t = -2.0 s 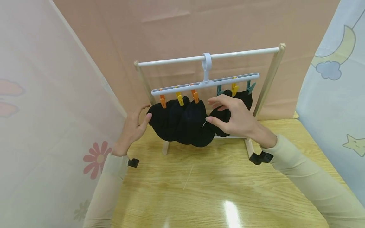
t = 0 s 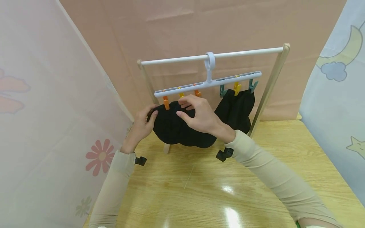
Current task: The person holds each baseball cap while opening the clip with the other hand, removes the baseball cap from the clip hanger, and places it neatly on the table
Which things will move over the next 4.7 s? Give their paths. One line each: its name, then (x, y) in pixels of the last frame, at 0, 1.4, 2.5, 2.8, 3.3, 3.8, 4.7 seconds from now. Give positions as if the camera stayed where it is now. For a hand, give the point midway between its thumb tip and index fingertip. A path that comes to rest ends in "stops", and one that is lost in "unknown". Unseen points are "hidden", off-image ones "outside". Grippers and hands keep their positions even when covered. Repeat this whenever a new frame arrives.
right hand: (180, 108) (168, 102) (166, 100) stops

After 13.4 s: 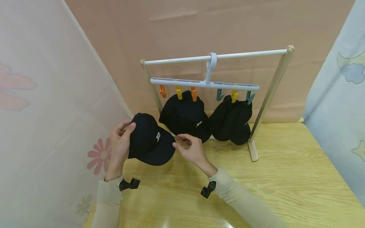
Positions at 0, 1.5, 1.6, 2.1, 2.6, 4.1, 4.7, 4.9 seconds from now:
black baseball cap: (151, 140) (156, 142) (155, 142) (155, 145) (158, 148) (165, 157) (168, 159) (168, 159)
left hand: (136, 122) (141, 124) (140, 124) (137, 128) (138, 133) (147, 145) (151, 148) (151, 149)
right hand: (177, 142) (176, 152) (176, 152) (177, 154) (181, 156) (188, 162) (191, 164) (191, 164)

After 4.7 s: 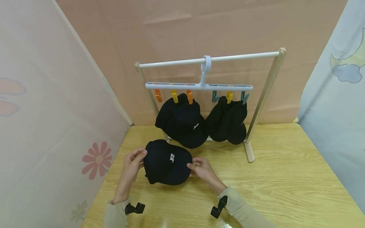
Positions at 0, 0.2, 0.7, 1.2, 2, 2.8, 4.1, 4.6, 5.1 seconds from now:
black baseball cap: (167, 163) (167, 163) (169, 164) (170, 166) (171, 167) stops
left hand: (149, 153) (149, 154) (151, 156) (152, 158) (153, 160) (152, 162) (147, 155) (148, 145) (151, 136)
right hand: (189, 166) (190, 166) (192, 165) (194, 166) (195, 167) (194, 169) (194, 164) (192, 155) (192, 148)

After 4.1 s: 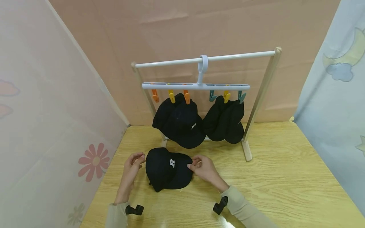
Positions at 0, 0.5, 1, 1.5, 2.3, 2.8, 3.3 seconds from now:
black baseball cap: (163, 115) (163, 115) (163, 115) (163, 115) (163, 115) (163, 115) (170, 120)
left hand: (145, 156) (146, 146) (149, 136) (151, 127) (157, 115) (165, 108) (168, 104)
right hand: (192, 164) (190, 155) (190, 148) (187, 139) (187, 121) (184, 113) (180, 105)

